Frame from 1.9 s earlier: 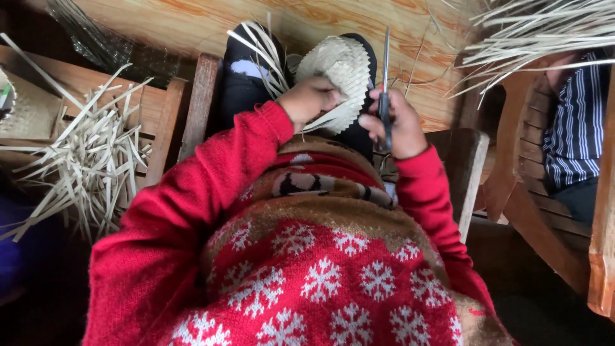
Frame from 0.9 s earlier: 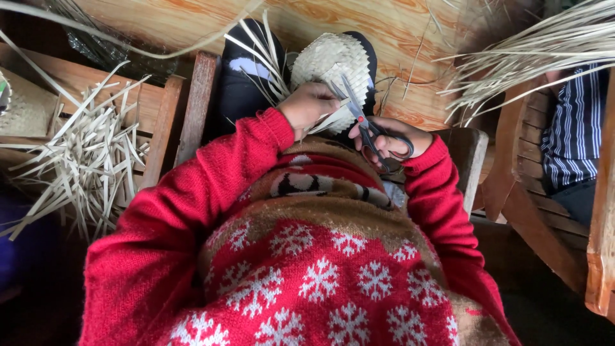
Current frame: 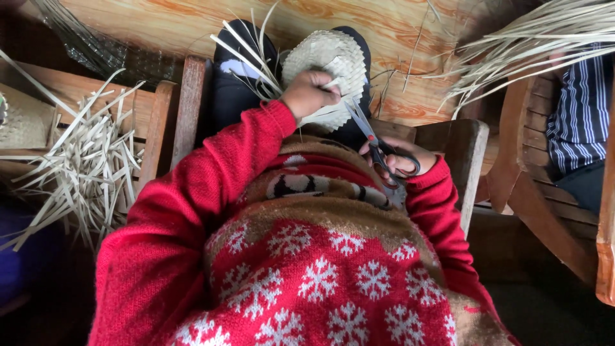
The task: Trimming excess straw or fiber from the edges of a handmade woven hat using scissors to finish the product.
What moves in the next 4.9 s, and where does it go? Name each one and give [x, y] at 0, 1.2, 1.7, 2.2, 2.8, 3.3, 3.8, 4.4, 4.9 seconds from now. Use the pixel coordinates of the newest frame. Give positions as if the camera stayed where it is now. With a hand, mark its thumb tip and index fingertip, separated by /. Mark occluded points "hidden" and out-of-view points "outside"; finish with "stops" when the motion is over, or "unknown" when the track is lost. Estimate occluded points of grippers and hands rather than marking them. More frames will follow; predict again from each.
black-handled scissors: [372, 139] [365, 125] [361, 122] [354, 114] [368, 137] [366, 131] [353, 118] [368, 140] [368, 140]
bunch of straw trimmings: [322, 101] [318, 104] [319, 104] [317, 104] [316, 107] [314, 110] [311, 110] [321, 104] [313, 111]
left hand: [340, 97]/[342, 92] [336, 95]/[333, 90] [342, 94]/[337, 91] [339, 97]/[336, 93] [321, 86]/[322, 94] [335, 99]/[336, 94] [333, 101]/[330, 95] [324, 85]/[321, 75] [334, 99]/[332, 100]
right hand: [390, 160]/[364, 153] [390, 139]/[355, 138] [381, 141]/[352, 134] [376, 130]/[345, 128] [387, 158]/[357, 150] [391, 148]/[356, 142] [379, 134]/[344, 131] [389, 160]/[359, 152] [388, 159]/[358, 152]

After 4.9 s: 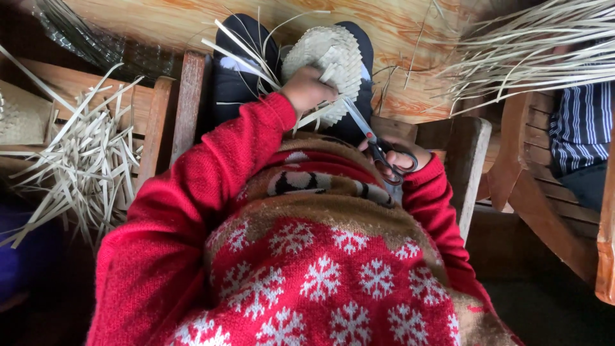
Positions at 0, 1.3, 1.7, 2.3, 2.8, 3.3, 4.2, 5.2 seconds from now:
small woven straw hat: [325, 67] [326, 67] [324, 66] [326, 70] [326, 70] [338, 61] [330, 64] [333, 68]
black-handled scissors: [371, 137] [370, 132] [361, 121] [394, 123] [395, 92] [374, 77] [375, 133] [360, 113]
bunch of straw trimmings: [315, 108] [313, 104] [312, 106] [2, 59] [73, 112] hidden hidden hidden
left hand: [336, 96]/[334, 97] [340, 94]/[334, 91] [336, 96]/[330, 93] [221, 51]/[214, 55] [98, 139]/[43, 126] [341, 88]/[321, 95] [336, 85]/[336, 88] [343, 96]/[341, 95]
right hand: [391, 157]/[360, 149] [394, 152]/[360, 145] [388, 132]/[350, 133] [414, 146]/[380, 133] [368, 117]/[384, 101] [347, 100]/[363, 80] [389, 168]/[363, 144] [378, 132]/[350, 127]

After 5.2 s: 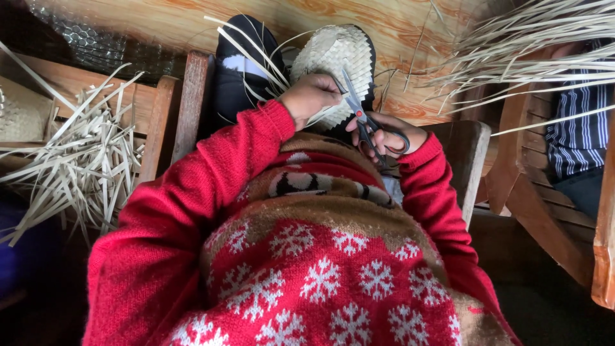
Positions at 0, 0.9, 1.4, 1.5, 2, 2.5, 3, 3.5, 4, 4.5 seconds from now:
black-handled scissors: [360, 114] [375, 135] [372, 121] [370, 118] [365, 112] [374, 137] [369, 128] [366, 117] [357, 107] [367, 129]
bunch of straw trimmings: hidden [307, 111] [316, 105] [316, 105] [315, 105] [326, 80] [315, 101] [317, 103] [316, 103] [310, 106]
left hand: [343, 97]/[342, 96] [344, 85]/[348, 88] [344, 85]/[344, 81] [343, 86]/[345, 82] [340, 85]/[343, 89] [352, 82]/[333, 78] [341, 85]/[342, 84] [342, 83]/[342, 84] [341, 82]/[341, 81] [330, 68]/[326, 55]
right hand: [377, 133]/[350, 127] [393, 160]/[362, 146] [394, 140]/[360, 133] [393, 138]/[358, 131] [384, 129]/[352, 123] [393, 160]/[361, 146] [392, 148]/[356, 138] [388, 136]/[353, 128] [369, 128]/[345, 119] [383, 151]/[355, 140]

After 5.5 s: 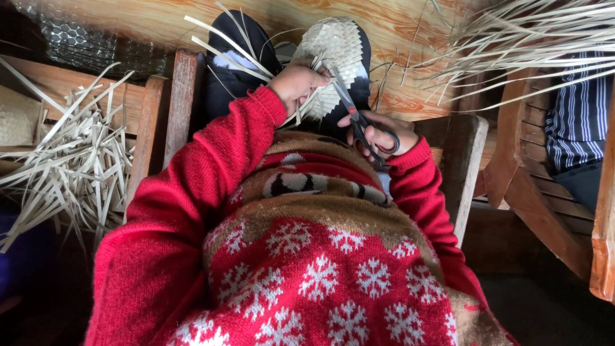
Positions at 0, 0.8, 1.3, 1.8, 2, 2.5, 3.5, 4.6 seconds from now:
black-handled scissors: [354, 112] [369, 113] [382, 67] [368, 71] [368, 70] [382, 73] [366, 105] [376, 120]
bunch of straw trimmings: [307, 98] [152, 82] [7, 67] hidden hidden hidden hidden hidden
right hand: [369, 131]/[342, 124] [375, 135]/[357, 124] [354, 83]/[373, 75] [345, 90]/[356, 78] [349, 90]/[360, 76] [361, 103]/[367, 79] [381, 126]/[358, 120] [387, 144]/[363, 129]

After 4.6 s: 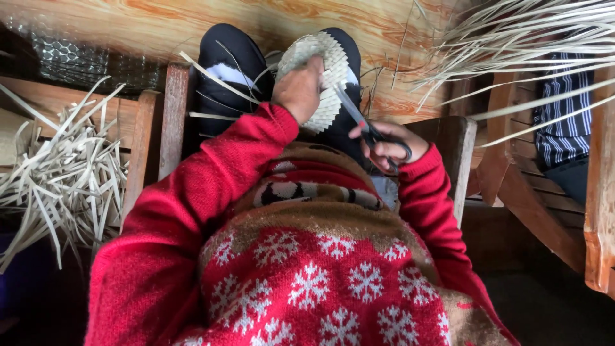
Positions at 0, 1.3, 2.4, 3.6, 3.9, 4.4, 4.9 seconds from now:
black-handled scissors: [363, 126] [349, 112] [353, 71] [349, 120] [340, 110] [337, 106] [359, 131]
bunch of straw trimmings: hidden [301, 106] [297, 84] [300, 100] [302, 100] [301, 100] [308, 84]
left hand: [304, 85]/[319, 71] [320, 95]/[319, 93] [310, 86]/[307, 91] [316, 89]/[316, 92] [318, 90]/[317, 94] [318, 90]/[316, 94] [323, 83]/[312, 76]
right hand: [374, 149]/[351, 136] [375, 125]/[340, 124] [328, 94]/[339, 77] [367, 138]/[339, 133] [362, 121]/[332, 124] [355, 121]/[329, 120] [375, 149]/[350, 143]

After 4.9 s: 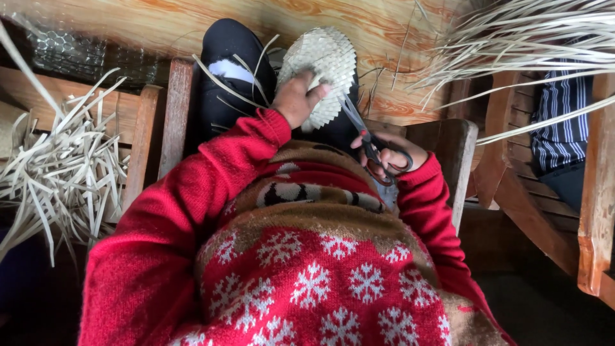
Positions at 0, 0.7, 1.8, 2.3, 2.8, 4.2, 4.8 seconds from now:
black-handled scissors: [364, 134] [357, 127] [349, 116] [359, 139] stops
bunch of straw trimmings: [313, 85] [304, 98] [304, 93] [315, 92] [314, 89] [301, 110] [298, 105]
left hand: [329, 84]/[317, 76] [321, 87]/[321, 87] [315, 82]/[312, 65] [324, 102]/[322, 98] [324, 108]/[323, 103] [316, 115]/[305, 105] [316, 100]/[302, 102]
right hand: [380, 153]/[354, 145] [382, 140]/[348, 138] [367, 131]/[341, 128] [377, 154]/[352, 152] [372, 157]/[355, 161] [368, 162]/[354, 158] [370, 161]/[352, 155]

